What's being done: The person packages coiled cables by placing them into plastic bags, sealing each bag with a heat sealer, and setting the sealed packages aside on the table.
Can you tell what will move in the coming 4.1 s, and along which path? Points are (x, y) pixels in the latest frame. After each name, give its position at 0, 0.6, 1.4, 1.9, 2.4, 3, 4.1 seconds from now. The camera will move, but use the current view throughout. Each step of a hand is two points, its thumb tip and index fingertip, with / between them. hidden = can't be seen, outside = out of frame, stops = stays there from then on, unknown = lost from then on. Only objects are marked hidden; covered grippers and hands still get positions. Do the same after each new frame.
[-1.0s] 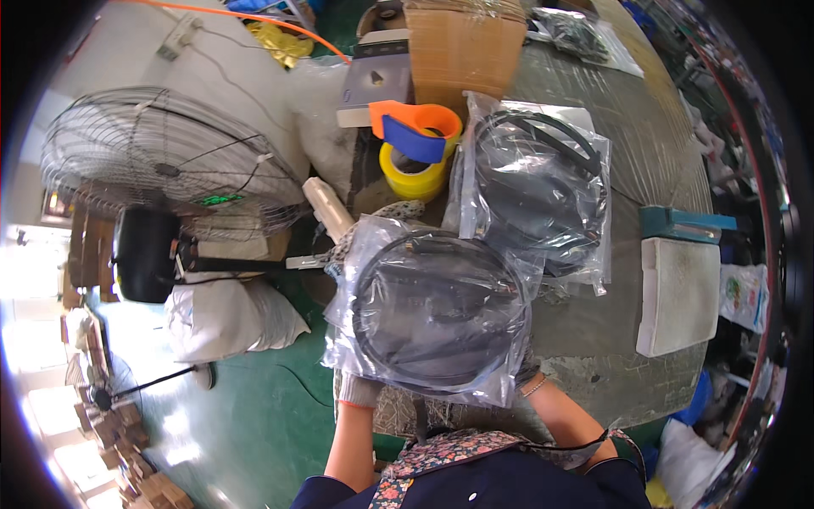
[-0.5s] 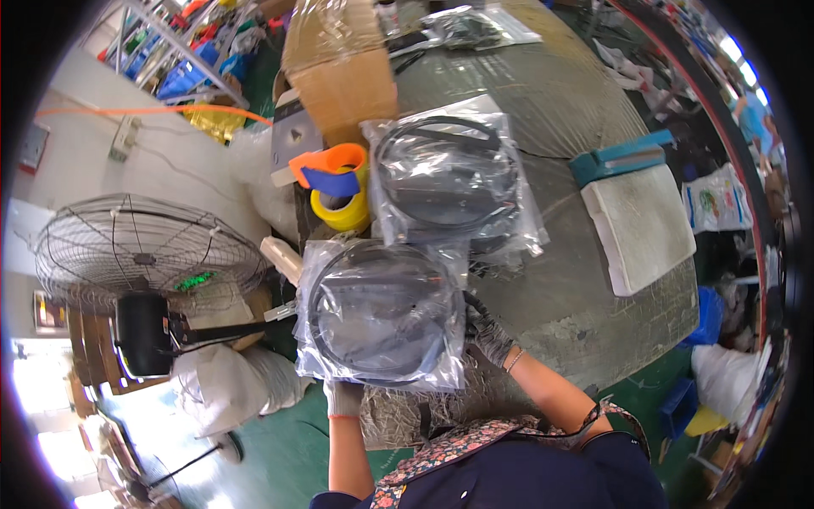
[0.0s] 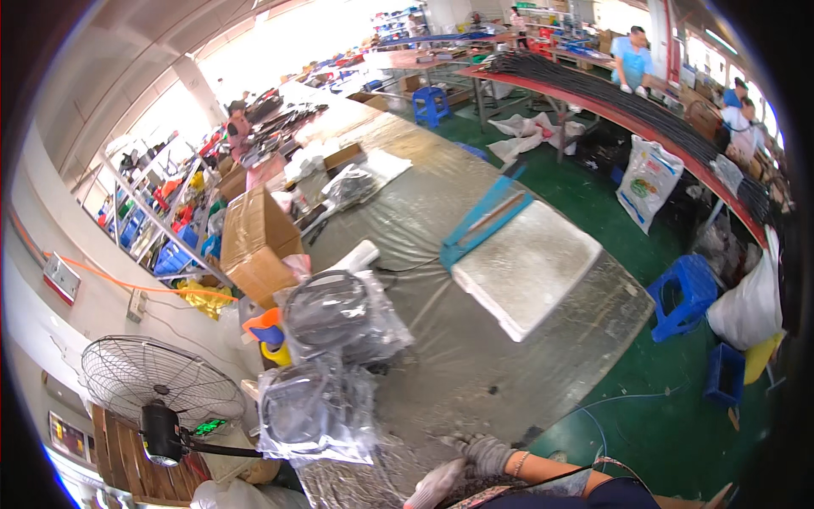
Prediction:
blue plastic stool: (472, 153) (472, 153) (472, 153) (472, 153) (472, 153) (472, 153) (432, 147)
left hand: (457, 474)/(459, 467) (654, 415)/(640, 413) (653, 275)/(646, 281) (545, 285)/(532, 287) (536, 232)/(529, 229) (538, 168)/(537, 178) (429, 138)/(430, 146)
right hand: (456, 470)/(445, 439) (625, 414)/(631, 384) (665, 328)/(662, 328) (655, 291)/(655, 294) (630, 245)/(629, 248) (586, 183)/(583, 185) (439, 121)/(434, 121)

